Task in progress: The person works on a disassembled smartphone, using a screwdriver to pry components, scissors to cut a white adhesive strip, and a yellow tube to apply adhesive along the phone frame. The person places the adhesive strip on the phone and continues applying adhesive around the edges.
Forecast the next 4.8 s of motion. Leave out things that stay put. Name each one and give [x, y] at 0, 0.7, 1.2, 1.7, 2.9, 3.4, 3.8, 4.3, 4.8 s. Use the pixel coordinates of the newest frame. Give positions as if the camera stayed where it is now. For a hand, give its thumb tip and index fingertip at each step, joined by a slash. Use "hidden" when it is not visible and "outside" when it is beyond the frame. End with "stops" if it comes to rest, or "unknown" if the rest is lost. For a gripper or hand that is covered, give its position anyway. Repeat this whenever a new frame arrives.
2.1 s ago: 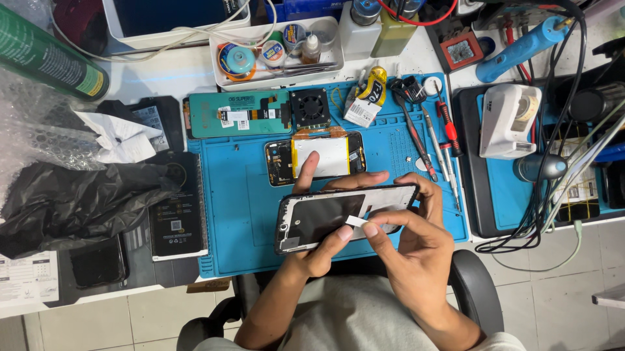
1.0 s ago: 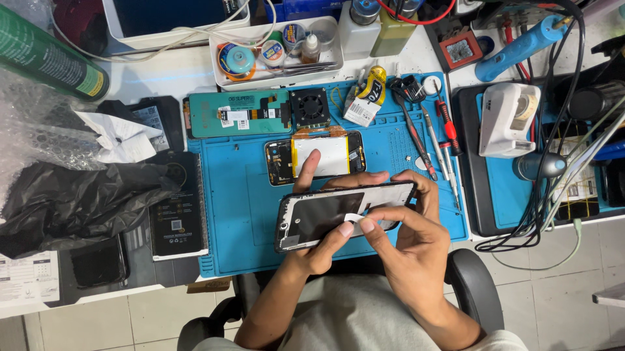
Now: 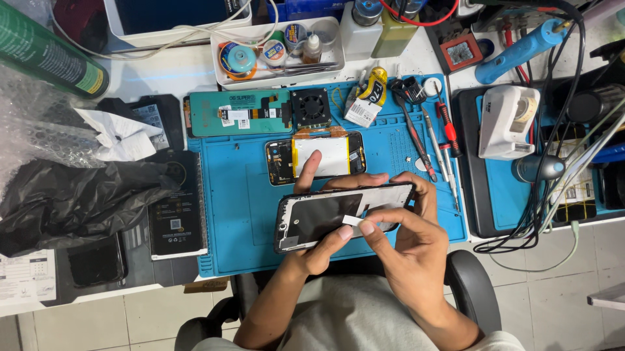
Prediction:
silver and black phone frame: [345, 215] [346, 216] [346, 216] [342, 216] [345, 204] [346, 206] [346, 202] stops
small white adhesive strip: [353, 220] [351, 218] [351, 217] [348, 217] [352, 207] stops
left hand: [351, 226]/[314, 148] [349, 221]/[316, 148] [350, 219]/[316, 150] [346, 219]/[312, 150] [347, 204]/[329, 150] [351, 202]/[328, 151] [353, 204]/[327, 152] [356, 209]/[347, 160] [352, 201]/[348, 164]
right hand: [362, 227]/[365, 222] [361, 224]/[366, 217] [359, 222]/[366, 217] [358, 223]/[377, 230] [362, 210]/[409, 179] [362, 212]/[398, 178] [363, 205]/[399, 174] [366, 208]/[400, 173] [368, 203]/[392, 177]

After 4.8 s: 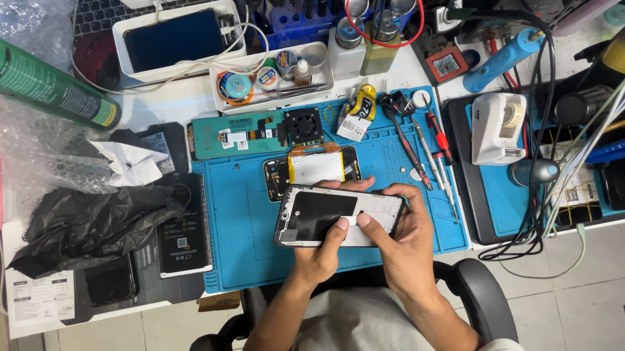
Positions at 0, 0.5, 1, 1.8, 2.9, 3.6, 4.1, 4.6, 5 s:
silver and black phone frame: [340, 217] [345, 231] [334, 230] [342, 225] stops
small white adhesive strip: [349, 220] [350, 231] [338, 228] [335, 228] hidden hidden hidden hidden hidden
yellow glue tube: [362, 103] [362, 103] [362, 103] [361, 105] [367, 195] [359, 197] [353, 184] [363, 186] [365, 188]
white glue tube cap: hidden hidden hidden hidden [373, 164] [352, 200] [325, 176] [349, 170] [365, 155]
left hand: [344, 216]/[338, 181] [284, 325]/[298, 200] [321, 260]/[304, 204] [336, 262]/[316, 199] [361, 216]/[349, 198] [363, 213]/[353, 195] [355, 197]/[350, 186] [366, 209]/[357, 185] [361, 203]/[360, 190]
right hand: [361, 218]/[383, 192] [375, 207]/[380, 190] [376, 167]/[378, 150] [373, 112]/[373, 102] [378, 207]/[385, 195] [375, 209]/[390, 193] [372, 205]/[377, 198] [375, 199]/[378, 189] [376, 203]/[384, 191]

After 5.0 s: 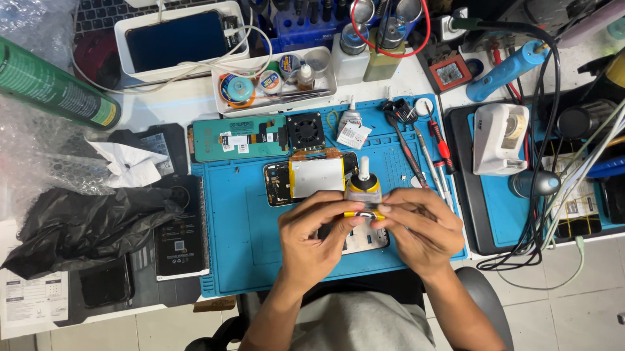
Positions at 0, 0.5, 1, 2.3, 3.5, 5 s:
yellow glue tube: [363, 200] [359, 198] [358, 199] [355, 245] [393, 232] [412, 198]
white glue tube cap: [364, 167] [355, 173] [342, 186] hidden hidden [380, 132]
left hand: [359, 214]/[358, 202] [358, 212]/[350, 173] [354, 211]/[350, 205] [330, 267]/[330, 247] [348, 241]/[359, 223] [316, 268]/[291, 206]
right hand: [374, 214]/[383, 203] [374, 214]/[389, 185] [364, 218]/[360, 180] [358, 247]/[345, 225] [387, 238]/[377, 215] [415, 202]/[410, 191]

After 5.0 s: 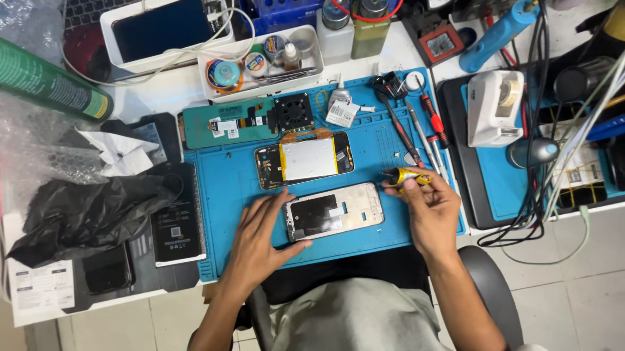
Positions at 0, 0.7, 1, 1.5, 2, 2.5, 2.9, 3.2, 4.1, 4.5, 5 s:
silver and black phone frame: [334, 212] [362, 224] [366, 219] [358, 208] [360, 211] stops
yellow glue tube: [405, 176] [390, 248] [389, 234] [375, 232] [372, 226] [372, 227] [370, 227] stops
left hand: [311, 247]/[284, 187] [289, 208]/[358, 156] [297, 221]/[365, 162] [289, 211]/[354, 158] [288, 211]/[351, 158] [288, 213]/[352, 159] stops
right hand: [408, 180]/[404, 169] [376, 247]/[393, 223] [377, 226]/[396, 210] [359, 227]/[379, 210] [358, 222]/[375, 204] [358, 223]/[375, 203] [357, 221]/[372, 204] [355, 225]/[371, 206] stops

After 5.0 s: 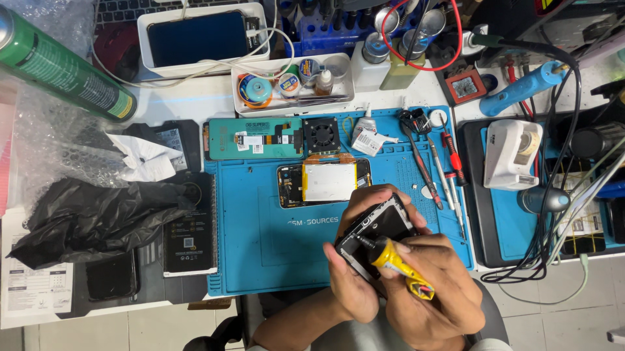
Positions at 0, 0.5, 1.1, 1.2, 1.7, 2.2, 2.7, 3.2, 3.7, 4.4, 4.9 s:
silver and black phone frame: [389, 248] [391, 248] [390, 249] [389, 249] [391, 249] [389, 250] [388, 250] [389, 250] [388, 251] [389, 256] [382, 272]
yellow glue tube: [398, 265] [401, 263] [396, 269] [391, 273] [399, 266] [392, 272] [390, 273] [390, 272] [386, 279] [398, 274] [402, 254]
left hand: [320, 247]/[386, 198] [321, 245]/[389, 196] [321, 247]/[386, 198] [321, 247]/[386, 199] [322, 246]/[387, 199] [319, 246]/[386, 200] [318, 247]/[385, 200] [319, 247]/[386, 200] [317, 248]/[384, 201] [314, 240]/[383, 193] [335, 219]/[399, 193]
right hand: [382, 259]/[403, 246] [386, 256]/[406, 242] [377, 263]/[401, 246] [375, 267]/[398, 249] [383, 259]/[403, 243] [373, 267]/[396, 248] [372, 269]/[394, 250] [372, 269]/[392, 249] [366, 278]/[387, 252] [374, 273]/[396, 246] [384, 254]/[408, 225]

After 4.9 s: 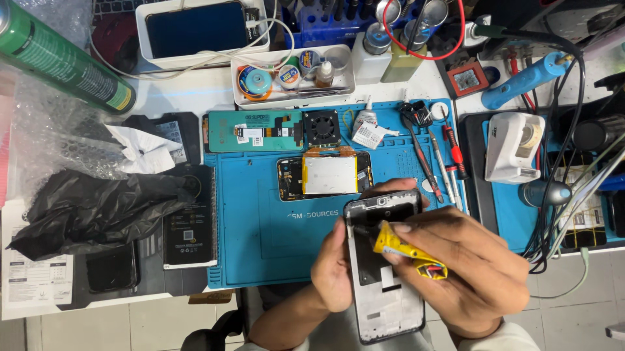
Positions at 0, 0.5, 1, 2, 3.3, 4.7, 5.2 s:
left hand: [337, 213]/[402, 187] [339, 216]/[408, 189] [339, 217]/[410, 190] [344, 217]/[411, 195] [344, 216]/[415, 196] stops
right hand: [387, 249]/[412, 220] [387, 242]/[412, 213] [387, 246]/[411, 215] [391, 252]/[414, 217] [390, 263]/[411, 222] [391, 258]/[411, 218] [395, 256]/[415, 217]

